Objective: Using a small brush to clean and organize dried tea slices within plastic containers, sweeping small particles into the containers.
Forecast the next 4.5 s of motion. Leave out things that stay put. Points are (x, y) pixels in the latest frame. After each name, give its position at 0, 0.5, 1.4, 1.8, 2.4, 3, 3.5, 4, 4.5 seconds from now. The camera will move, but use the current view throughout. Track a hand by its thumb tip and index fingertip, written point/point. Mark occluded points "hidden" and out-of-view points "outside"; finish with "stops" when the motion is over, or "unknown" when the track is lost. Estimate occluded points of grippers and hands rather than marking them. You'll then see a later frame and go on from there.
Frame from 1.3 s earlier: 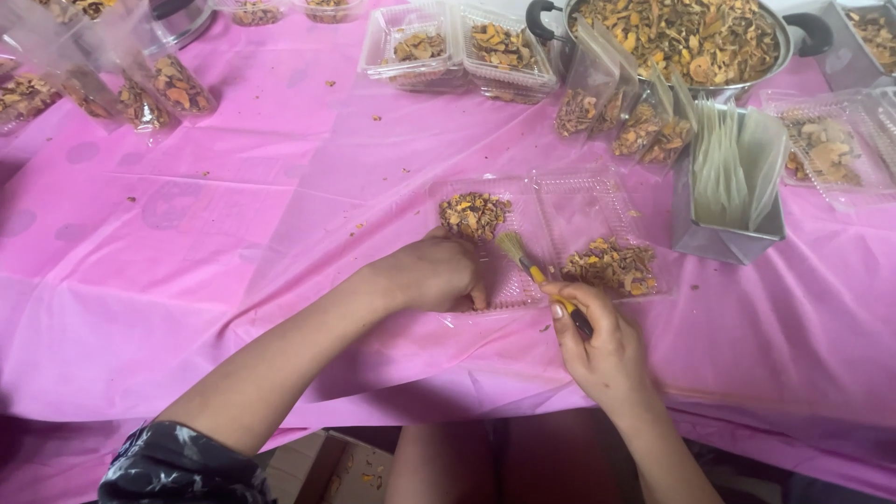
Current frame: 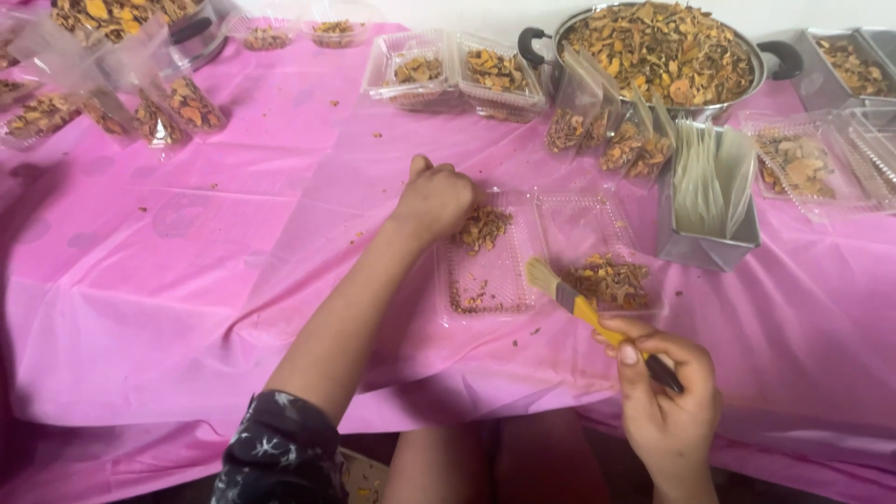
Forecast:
small paintbrush with yellow and black handle: (594, 318) (527, 297) (540, 285) (504, 305) (527, 271) (533, 269) (569, 277) (542, 296) (534, 289)
small dried tea slice: hidden hidden hidden hidden hidden hidden (465, 266) (471, 238) (473, 235)
left hand: (449, 211)/(452, 214) (444, 298)/(440, 268) (429, 287)/(429, 274) (429, 291)/(431, 278) (469, 308)/(468, 303) (458, 316)/(465, 323) (464, 269)/(475, 263) (472, 241)/(482, 230) (472, 240)/(485, 234)
right hand: (626, 354)/(639, 349) (545, 321)/(559, 293) (554, 288)/(569, 244) (523, 288)/(529, 242) (564, 268)/(577, 244) (569, 268)/(584, 249) (622, 298)/(649, 293) (570, 320)/(583, 311) (566, 326)/(568, 316)

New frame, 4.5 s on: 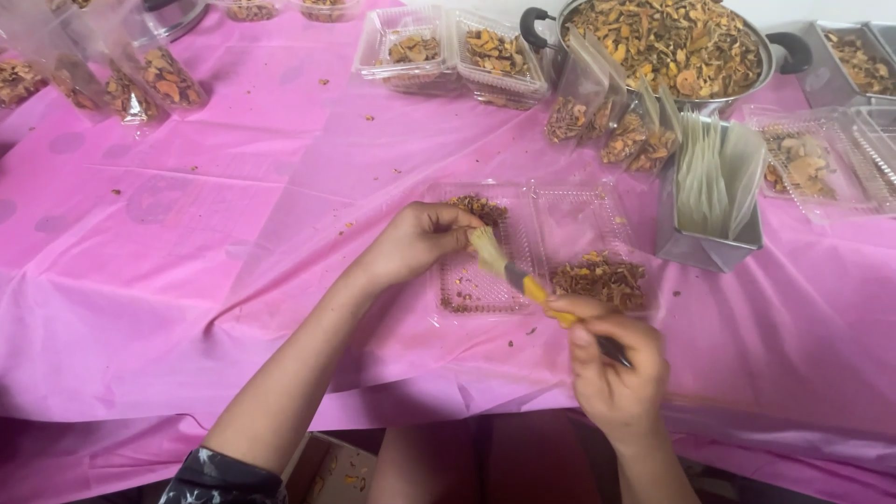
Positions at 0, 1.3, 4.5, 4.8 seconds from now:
small paintbrush with yellow and black handle: (540, 295) (542, 297) (642, 251) (634, 269)
left hand: (473, 237)/(488, 232) (458, 295)/(450, 287) (409, 116)/(396, 90) (429, 181)/(416, 177)
right hand: (574, 336)/(575, 325) (569, 318)/(576, 311) (660, 305)/(657, 291) (701, 291)/(700, 285)

